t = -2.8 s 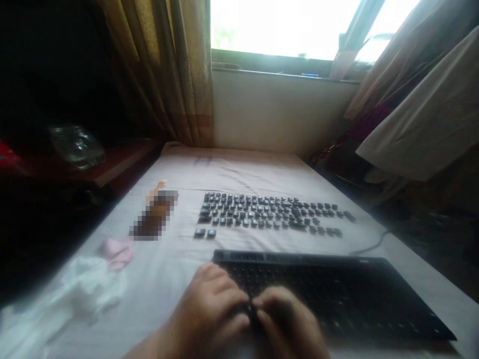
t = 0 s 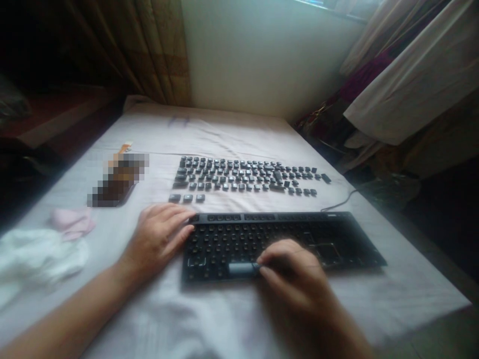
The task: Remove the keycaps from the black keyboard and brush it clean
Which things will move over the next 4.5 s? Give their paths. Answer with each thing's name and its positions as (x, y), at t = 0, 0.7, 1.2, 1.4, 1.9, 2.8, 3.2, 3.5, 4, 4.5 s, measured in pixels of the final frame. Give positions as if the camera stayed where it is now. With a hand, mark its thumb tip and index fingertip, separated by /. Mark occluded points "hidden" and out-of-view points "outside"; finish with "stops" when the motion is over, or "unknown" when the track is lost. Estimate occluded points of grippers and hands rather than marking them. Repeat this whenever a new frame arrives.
black wire keycap puller: (280, 263) (274, 269) (288, 257) (284, 256) (281, 229) (301, 216) (303, 219) (304, 221) stops
black spacebar keycap: (244, 268) (246, 270) (249, 264) (247, 271) (236, 245) (235, 216) (228, 195) (227, 196) (229, 198) (226, 191)
left hand: (190, 228)/(196, 214) (190, 229)/(196, 214) (194, 230)/(197, 215) (194, 230)/(197, 215) (212, 248)/(218, 226) (217, 216)/(225, 210) (220, 191)/(224, 192) (218, 201)/(224, 189) (224, 197)/(226, 195) (217, 187)/(220, 190)
right hand: (266, 265)/(264, 264) (264, 267)/(260, 266) (272, 261)/(269, 261) (268, 265)/(266, 263) (259, 238)/(263, 234) (279, 218)/(281, 218) (276, 223)/(279, 222) (276, 226)/(279, 224) stops

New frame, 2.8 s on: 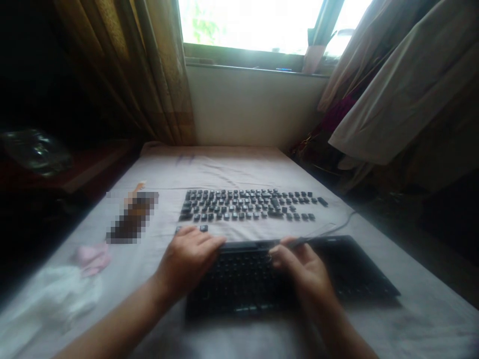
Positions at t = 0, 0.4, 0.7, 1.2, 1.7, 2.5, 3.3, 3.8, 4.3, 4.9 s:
black wire keycap puller: (294, 243) (297, 245) (297, 248) (296, 249) (297, 250) (298, 250) (299, 251) (299, 251) (304, 251) (316, 247)
black spacebar keycap: (236, 245) (229, 224) (229, 225) (231, 227) (228, 220) (227, 226) stops
left hand: (219, 247)/(225, 240) (222, 222)/(225, 222) (221, 231)/(226, 219) (226, 227)/(228, 225) (219, 218)/(222, 220) (222, 228)/(224, 224) (226, 225)/(224, 225) (226, 229)/(226, 226) (227, 228)/(227, 225) (222, 317)/(233, 303)
right hand: (274, 246)/(278, 245) (272, 251)/(276, 250) (271, 254)/(276, 252) (271, 255)/(277, 253) (271, 257)/(276, 255) (272, 256)/(277, 255) (274, 255)/(279, 254) (273, 257)/(278, 255) (279, 255)/(282, 253) (293, 247)/(295, 247)

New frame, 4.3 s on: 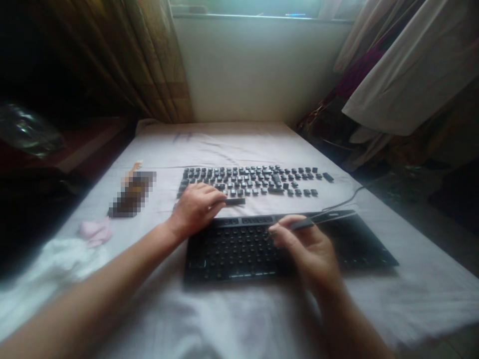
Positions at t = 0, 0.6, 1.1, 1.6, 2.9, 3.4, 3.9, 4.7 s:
black wire keycap puller: (301, 224) (314, 220) (309, 234) (310, 234) (338, 237) (318, 258) (302, 269) (324, 246)
left hand: (224, 205)/(224, 201) (217, 282)/(228, 271) (224, 289)/(228, 271) (219, 284)/(228, 272) (232, 287)/(236, 237) (222, 280)/(225, 233) stops
right hand: (274, 228)/(277, 227) (289, 220)/(292, 221) (283, 235)/(286, 236) (282, 237)/(286, 235) (311, 242)/(313, 237) (302, 261)/(299, 257) (294, 264)/(287, 265) (304, 251)/(305, 249)

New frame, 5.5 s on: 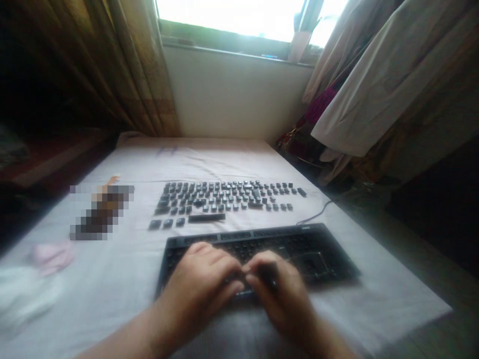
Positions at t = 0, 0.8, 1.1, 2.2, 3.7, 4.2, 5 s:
black wire keycap puller: (269, 271) (283, 259) (289, 261) (302, 275) (304, 252) (278, 262) (300, 245)
small black keycap: (244, 274) (236, 212) (231, 214) stops
small black keycap: hidden hidden hidden (278, 281) (278, 272) (253, 263) (250, 242)
left hand: (239, 282)/(240, 275) (236, 214)/(235, 211) (231, 217)/(232, 214) (203, 295)/(208, 245) (206, 298)/(209, 248) (246, 277)/(250, 264) (248, 246)/(247, 240)
right hand: (253, 271)/(249, 270) (269, 255)/(266, 255) (272, 257)/(271, 256) (289, 276)/(285, 274) (284, 261)/(287, 258) (268, 264)/(263, 265) (284, 244)/(283, 243)

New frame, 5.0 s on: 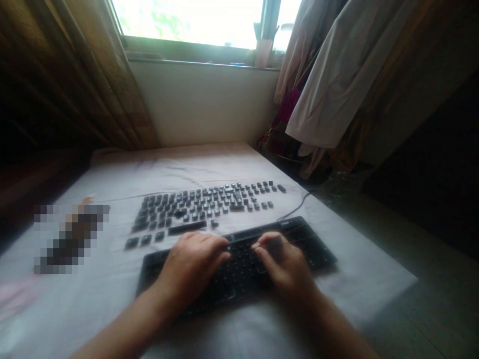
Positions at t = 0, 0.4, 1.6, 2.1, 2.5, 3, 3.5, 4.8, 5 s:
black wire keycap puller: (274, 244) (288, 238) (296, 239) (307, 250) (303, 256) (270, 285) (264, 291) (261, 285) (281, 263)
black keyboard: (242, 261) (242, 261) (242, 261) (242, 261) (242, 261) (221, 276) stops
small black keycap: (228, 248) (227, 219) stops
small black keycap: hidden hidden hidden hidden hidden (244, 295) (242, 294) (241, 293) (250, 283)
left hand: (226, 253)/(225, 247) (228, 221)/(227, 216) (226, 243)/(226, 235) (217, 313)/(222, 247) (207, 309)/(223, 243) (182, 324)/(202, 253) (191, 330)/(201, 255) unknown
right hand: (259, 246)/(258, 245) (270, 240)/(272, 239) (277, 241)/(280, 239) (285, 254)/(288, 252) (283, 260)/(285, 257) (257, 291)/(253, 287) (253, 292)/(250, 291) (252, 290)/(247, 291) (261, 270)/(263, 270)

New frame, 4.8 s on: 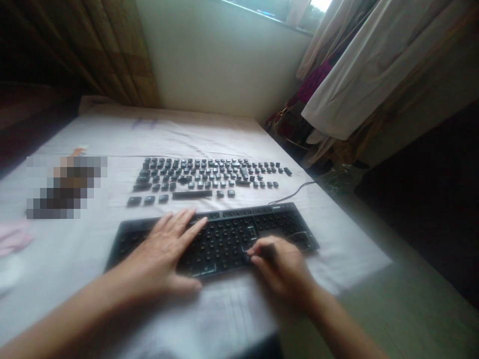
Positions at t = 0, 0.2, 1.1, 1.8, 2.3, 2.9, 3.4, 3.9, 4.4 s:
black wire keycap puller: (267, 251) (290, 234) (266, 243) (286, 224) (295, 223) (297, 223) (300, 223) (293, 238) (285, 250)
small black keycap: (248, 256) (258, 248) (239, 244) (230, 217) (243, 190) stops
right hand: (257, 255)/(254, 255) (269, 239)/(270, 238) (252, 241)/(248, 239) (271, 220)/(269, 218) (279, 220)/(278, 219) (282, 219)/(281, 219) (284, 219)/(283, 219) (276, 238)/(274, 238) (272, 250)/(269, 252)

